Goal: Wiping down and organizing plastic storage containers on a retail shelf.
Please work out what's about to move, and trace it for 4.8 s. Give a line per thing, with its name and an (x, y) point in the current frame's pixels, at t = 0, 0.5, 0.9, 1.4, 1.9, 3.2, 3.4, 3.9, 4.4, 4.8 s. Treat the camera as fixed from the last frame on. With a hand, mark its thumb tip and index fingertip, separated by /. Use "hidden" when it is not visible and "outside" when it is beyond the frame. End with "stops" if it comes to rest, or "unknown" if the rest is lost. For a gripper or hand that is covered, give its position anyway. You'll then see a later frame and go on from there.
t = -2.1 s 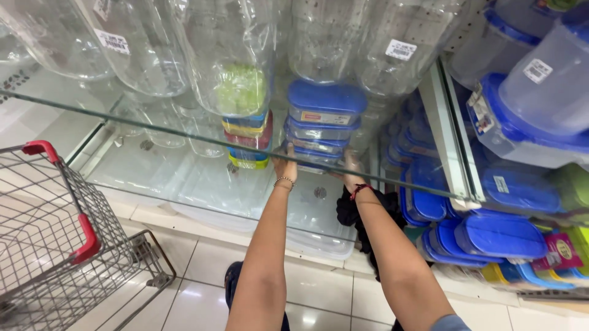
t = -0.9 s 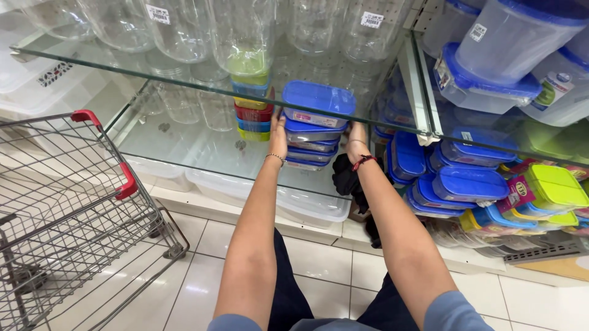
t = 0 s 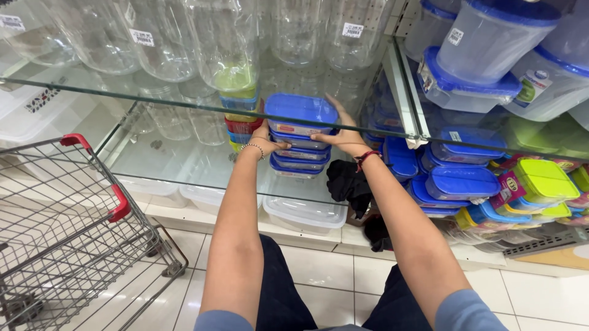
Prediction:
stack of blue-lidded containers: (300, 131) (305, 139) (306, 140) (300, 142) (293, 143) (287, 140) (288, 131) (291, 115) (291, 111) (291, 109)
left hand: (290, 148)/(271, 115) (290, 151)/(267, 115) (279, 142)/(269, 113) (261, 122)/(267, 123) (255, 133)/(264, 140) (253, 136)/(261, 141) (257, 131)/(260, 136) (272, 129)/(259, 144) (271, 150)/(264, 144) (275, 156)/(266, 150)
right hand: (313, 140)/(327, 95) (323, 141)/(330, 93) (324, 139)/(337, 92) (350, 118)/(343, 123) (332, 138)/(322, 160) (324, 140)/(312, 161) (326, 134)/(313, 154) (328, 119)/(311, 134) (328, 122)/(312, 138) (328, 147)/(325, 143)

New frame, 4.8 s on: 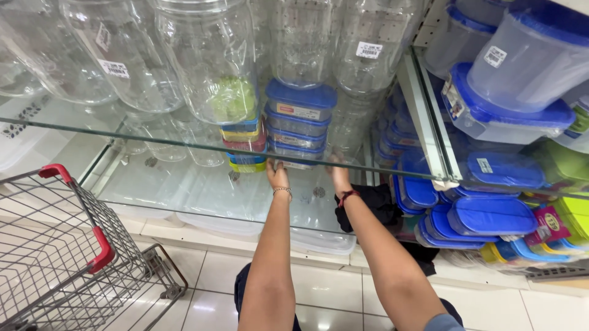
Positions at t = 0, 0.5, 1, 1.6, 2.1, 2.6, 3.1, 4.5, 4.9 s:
black cloth: (370, 204) (366, 198) (428, 201) (414, 203) (400, 207) (360, 223) (354, 207) (351, 199) (338, 217)
small blue-lidded container: (417, 187) (417, 187) (417, 187) (416, 171) (365, 182) (352, 207) (336, 213) (331, 202) (341, 198)
left hand: (280, 162)/(270, 156) (325, 204)/(325, 188) (372, 170)/(375, 165) (377, 171)/(373, 161) (327, 177)/(324, 171) (339, 230)/(313, 200) (340, 228)/(317, 203) (332, 226)/(319, 204) (331, 225)/(319, 202)
right hand: (337, 152)/(332, 147) (348, 211)/(347, 195) (411, 183)/(432, 166) (399, 181)/(415, 173) (392, 174)/(402, 166) (331, 223)/(327, 210) (346, 193)/(345, 177) (346, 194)/(348, 180) (327, 217)/(324, 200)

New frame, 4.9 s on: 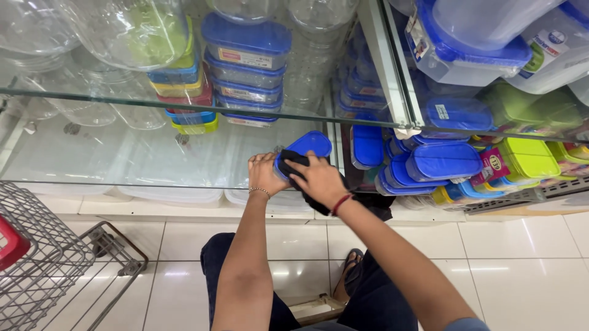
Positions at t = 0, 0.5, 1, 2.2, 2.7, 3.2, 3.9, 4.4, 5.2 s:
black cloth: (302, 175) (328, 161) (323, 152) (326, 163) (318, 164) (309, 161) (318, 148) (313, 165) (314, 179)
small blue-lidded container: (304, 154) (296, 155) (296, 155) (295, 153) (297, 163) (297, 176) (294, 167) (293, 168) (285, 176)
left hand: (297, 182)/(283, 159) (297, 182)/(282, 161) (298, 182)/(281, 158) (298, 179)/(278, 150) (299, 181)/(276, 147) (302, 185)/(279, 144) (302, 179)/(288, 158) stops
right hand: (292, 175)/(287, 158) (317, 142)/(325, 128) (290, 158)/(283, 146) (302, 150)/(308, 134) (300, 160)/(296, 141) (302, 160)/(300, 142) (310, 145)/(309, 129) (304, 155)/(299, 139) (285, 187)/(276, 173)

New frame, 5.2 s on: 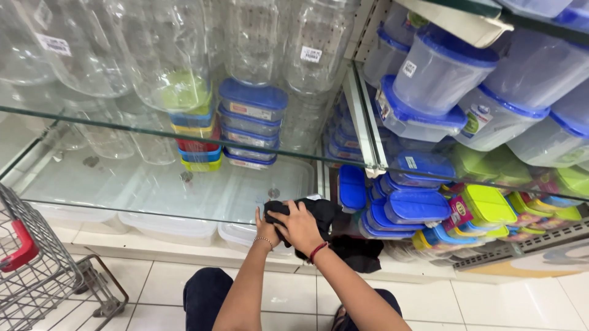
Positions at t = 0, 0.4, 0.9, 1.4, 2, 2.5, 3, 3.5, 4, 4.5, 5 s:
black cloth: (306, 219) (327, 215) (310, 217) (328, 205) (310, 190) (308, 206) (306, 209) (312, 219) (307, 218) (307, 216) (336, 211)
small blue-lidded container: (281, 216) (302, 212) (296, 214) (303, 210) (302, 214) (294, 208) (293, 195) (301, 173) (299, 161) (299, 161) (308, 156)
left hand: (292, 232)/(284, 206) (304, 233)/(285, 204) (301, 233)/(284, 204) (303, 224)/(281, 210) (302, 224)/(295, 199) (302, 237)/(286, 200) (292, 225)/(273, 201) (285, 187)/(274, 177) (286, 187)/(278, 181) (289, 194)/(283, 189) (312, 199)/(310, 195)
right hand: (280, 225)/(272, 212) (323, 203)/(323, 190) (304, 211)/(301, 198) (325, 192)/(325, 179) (305, 196)/(301, 184) (305, 204)/(303, 190) (298, 207)/(296, 198) (303, 190)/(324, 172) (298, 182)/(314, 158) (292, 187)/(313, 161) (340, 184)/(358, 174)

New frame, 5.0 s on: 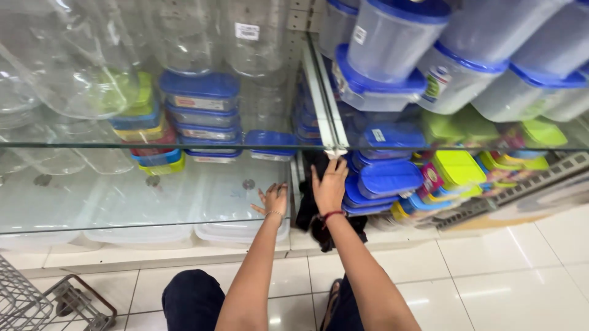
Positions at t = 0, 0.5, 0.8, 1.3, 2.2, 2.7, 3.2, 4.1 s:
black cloth: (310, 195) (321, 201) (294, 193) (299, 179) (284, 182) (277, 189) (311, 188) (290, 230)
small blue-lidded container: (326, 164) (326, 162) (309, 169) (271, 193) (270, 200) (275, 197) (280, 195) (286, 195)
left hand: (287, 184)/(285, 181) (309, 186)/(305, 181) (276, 181)/(274, 179) (250, 195)/(239, 174) (283, 219)/(256, 194) (283, 219)/(262, 194) (286, 218)/(263, 194) (279, 220)/(263, 195)
right hand: (311, 167)/(328, 154) (316, 188)/(317, 166) (292, 185)/(296, 168) (297, 154)/(309, 142) (279, 192)/(276, 177) (276, 201)/(266, 193) (305, 190)/(305, 177) (278, 226)/(272, 214)

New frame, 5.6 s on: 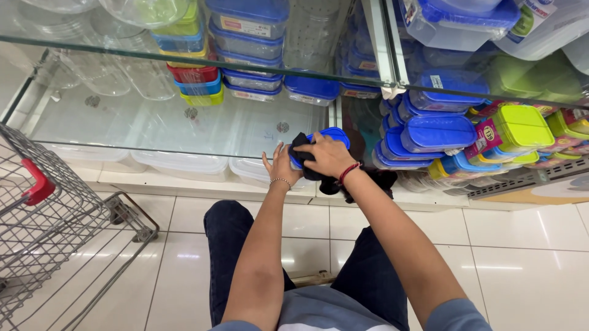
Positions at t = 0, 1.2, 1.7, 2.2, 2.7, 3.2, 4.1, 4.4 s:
black cloth: (308, 158) (344, 131) (311, 150) (342, 166) (309, 154) (323, 143) (336, 150) (312, 160)
small blue-lidded container: (319, 147) (308, 149) (302, 148) (307, 143) (305, 147) (302, 148) (304, 138) (300, 142)
left hand: (309, 173)/(293, 145) (301, 170)/(290, 145) (302, 166)/(290, 148) (307, 157)/(288, 145) (306, 169)/(291, 140) (306, 169)/(292, 140) (307, 157)/(285, 136) (287, 141)/(281, 142)
right hand: (307, 164)/(296, 150) (341, 126)/(338, 105) (305, 155)/(296, 142) (345, 140)/(352, 136) (308, 151)/(304, 137) (317, 135)/(315, 123) (335, 134)/(335, 119) (306, 155)/(305, 139)

